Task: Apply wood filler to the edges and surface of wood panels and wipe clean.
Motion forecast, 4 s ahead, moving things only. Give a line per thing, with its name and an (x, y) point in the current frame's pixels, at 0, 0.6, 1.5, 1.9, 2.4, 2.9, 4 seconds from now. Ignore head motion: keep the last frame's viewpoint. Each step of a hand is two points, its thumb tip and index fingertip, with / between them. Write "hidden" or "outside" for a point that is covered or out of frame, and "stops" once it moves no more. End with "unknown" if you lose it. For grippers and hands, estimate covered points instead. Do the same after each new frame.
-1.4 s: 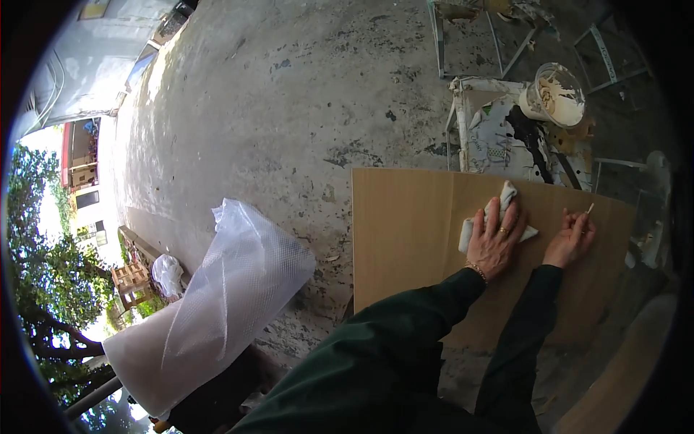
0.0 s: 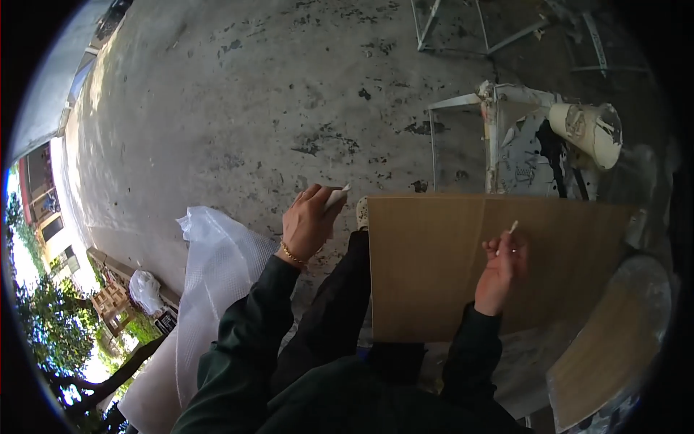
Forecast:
white wiping cloth: (335, 197) (361, 241) (364, 247) (360, 241) (341, 241) (340, 244) (334, 224)
cotton swab: (512, 230) (391, 215) (382, 213) (392, 211) (397, 211) (401, 211) (421, 213)
left hand: (337, 204)/(337, 189) (381, 249)/(372, 232) (380, 252)/(376, 234) (361, 245)/(369, 236) (337, 229)/(344, 217) (319, 217)/(347, 231) (325, 204)/(339, 202)
right hand: (510, 241)/(506, 234) (394, 228)/(396, 217) (386, 225)/(386, 215) (395, 225)/(396, 214) (398, 224)/(400, 214) (406, 225)/(405, 215) (419, 227)/(422, 218)

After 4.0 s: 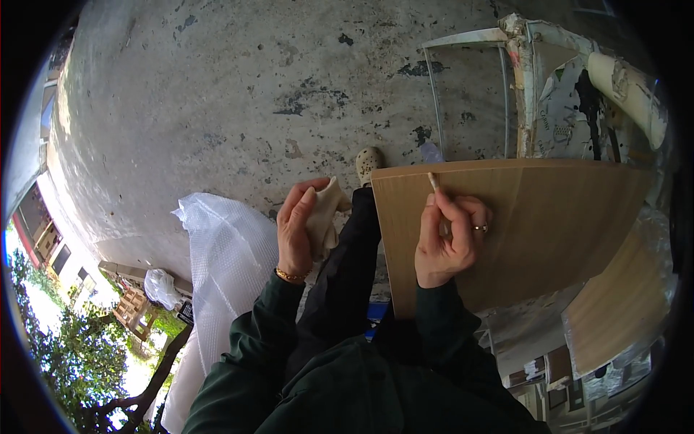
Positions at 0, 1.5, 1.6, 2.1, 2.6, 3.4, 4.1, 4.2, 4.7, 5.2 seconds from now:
white wiping cloth: (325, 212) (349, 167) (350, 167) (351, 169) (350, 169) (400, 139) (389, 160) (389, 159) (388, 161) (459, 153)
cotton swab: (435, 184) (434, 189) (428, 187) (416, 183) (458, 178) (523, 202) (467, 177) (464, 176) (474, 177) (541, 192)
left hand: (308, 190)/(327, 181) (371, 185)/(368, 175) (373, 184)/(371, 173) (369, 185)/(368, 173) (369, 185)/(366, 175) (493, 166)/(484, 155) (407, 173)/(404, 161) (407, 173)/(404, 161) (406, 175)/(404, 164) (474, 165)/(466, 156)
right hand: (433, 201)/(437, 192) (429, 207)/(439, 195) (425, 206)/(433, 194) (417, 204)/(420, 188) (454, 198)/(462, 185) (512, 215)/(522, 207) (466, 196)/(474, 186) (464, 195)/(471, 184) (470, 196)/(480, 184) (533, 202)/(544, 197)

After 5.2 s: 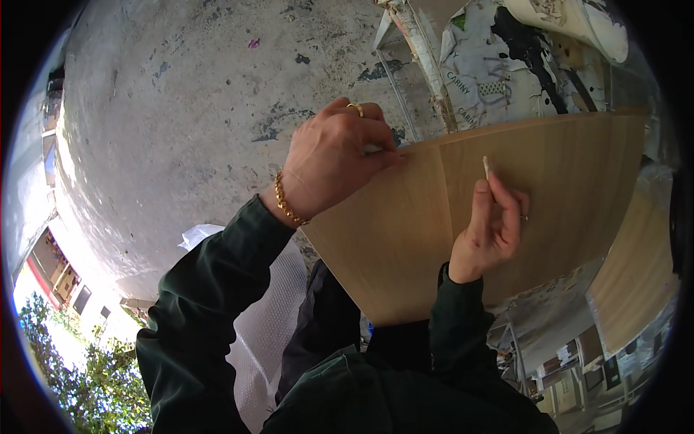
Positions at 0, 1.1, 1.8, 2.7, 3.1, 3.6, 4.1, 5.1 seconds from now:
white wiping cloth: (372, 150) (359, 158) (376, 156) (345, 165) (345, 165) (377, 158) (439, 132) (408, 124)
cotton swab: (487, 169) (517, 190) (458, 151) (464, 146) (433, 157) (500, 151) (506, 162) (587, 142)
left hand: (392, 158)/(382, 150) (366, 170)/(361, 158) (400, 159)/(391, 152) (371, 167)/(360, 161) (367, 168)/(362, 157) (402, 159)/(393, 153) (459, 138)/(449, 130) (440, 148)/(434, 138)
right hand: (480, 183)/(490, 175) (512, 204)/(521, 195) (459, 171)/(465, 159) (463, 167)/(466, 154) (441, 177)/(439, 164) (495, 168)/(503, 157) (500, 178)/(509, 168) (587, 163)/(589, 148)

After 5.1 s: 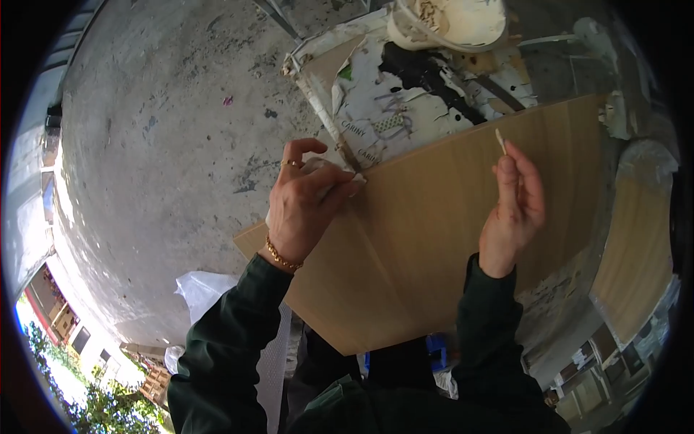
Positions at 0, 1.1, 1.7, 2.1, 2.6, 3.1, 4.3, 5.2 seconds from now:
white wiping cloth: (319, 171) (324, 181) (334, 179) (333, 182) (341, 179) (340, 182) (342, 162) (407, 128)
cotton swab: (502, 142) hidden (558, 31) (424, 165) (395, 174) (391, 175) (449, 169) (512, 180)
left hand: (351, 186)/(344, 179) (344, 186)/(334, 165) (353, 182)/(344, 166) (356, 185)/(349, 177) (361, 181)/(354, 172) (362, 183)/(353, 175) (432, 145)/(421, 138) (488, 128)/(479, 124)
right hand: (505, 163)/(505, 147) (497, 18)/(498, 14) (581, 58)/(569, 47) (434, 181)/(435, 167) (403, 192)/(406, 183) (401, 192)/(401, 183) (449, 185)/(458, 179) (501, 197)/(510, 190)

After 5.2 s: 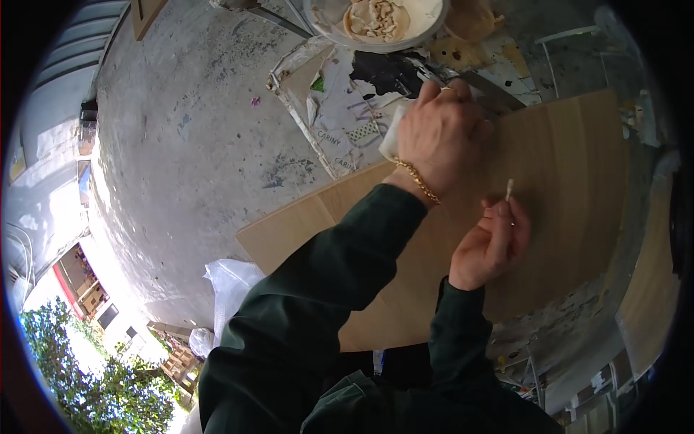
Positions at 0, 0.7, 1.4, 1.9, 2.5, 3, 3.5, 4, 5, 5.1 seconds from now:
white wiping cloth: (393, 136) (290, 208) (322, 173) (320, 174) (319, 174) (320, 169) (302, 189) (380, 147) (390, 148) (391, 148)
cotton swab: (509, 191) (497, 189) (450, 154) (447, 154) (438, 154) (441, 154) (491, 167) (490, 172) (496, 148) (493, 138)
left hand: (481, 132)/(471, 129) (300, 211)/(297, 206) (358, 185)/(354, 177) (356, 185)/(350, 179) (354, 185)/(349, 180) (354, 185)/(349, 179) (379, 172)/(374, 167) (466, 133)/(460, 130) (428, 151)/(424, 144) (429, 152)/(424, 144)
right hand: (495, 209)/(505, 201) (496, 205)/(503, 198) (454, 175)/(458, 161) (452, 174)/(452, 159) (445, 175)/(445, 162) (443, 176)/(444, 162) (483, 185)/(489, 173) (483, 189)/(489, 178) (497, 165)/(502, 153) (499, 157)/(502, 143)

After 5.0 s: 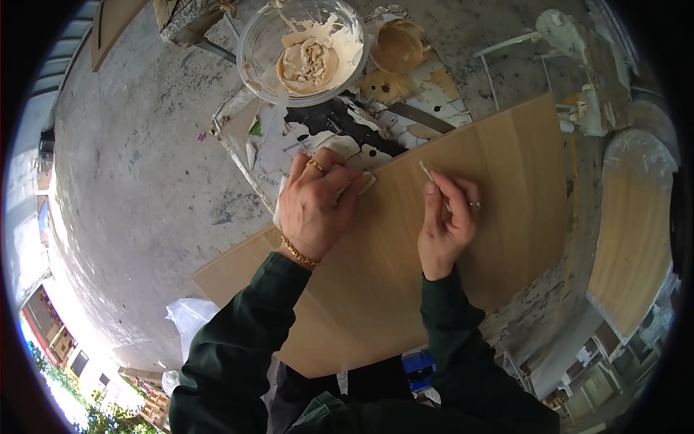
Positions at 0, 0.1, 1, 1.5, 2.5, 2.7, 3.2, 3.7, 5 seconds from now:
white wiping cloth: (323, 184) (325, 185) (324, 186) (325, 179) (366, 171) (365, 171) (363, 173) (365, 170) (334, 176)
cotton swab: (426, 171) (423, 162) (426, 156) (453, 161) (457, 140) (454, 140) (432, 147) (464, 142) (474, 131)
left hand: (360, 183)/(355, 177) (361, 183)/(356, 176) (361, 182)/(355, 179) (408, 158)/(401, 154) (392, 167)/(386, 163) (390, 167)/(385, 162) (390, 166)/(384, 162) (392, 164)/(388, 157) (413, 153)/(406, 152)
right hand: (430, 187)/(432, 175) (430, 178)/(432, 166) (434, 173)/(434, 159) (451, 177)/(457, 166) (462, 157)/(464, 145) (461, 158)/(462, 145) (445, 164)/(443, 152) (463, 161)/(464, 150) (478, 146)/(477, 140)

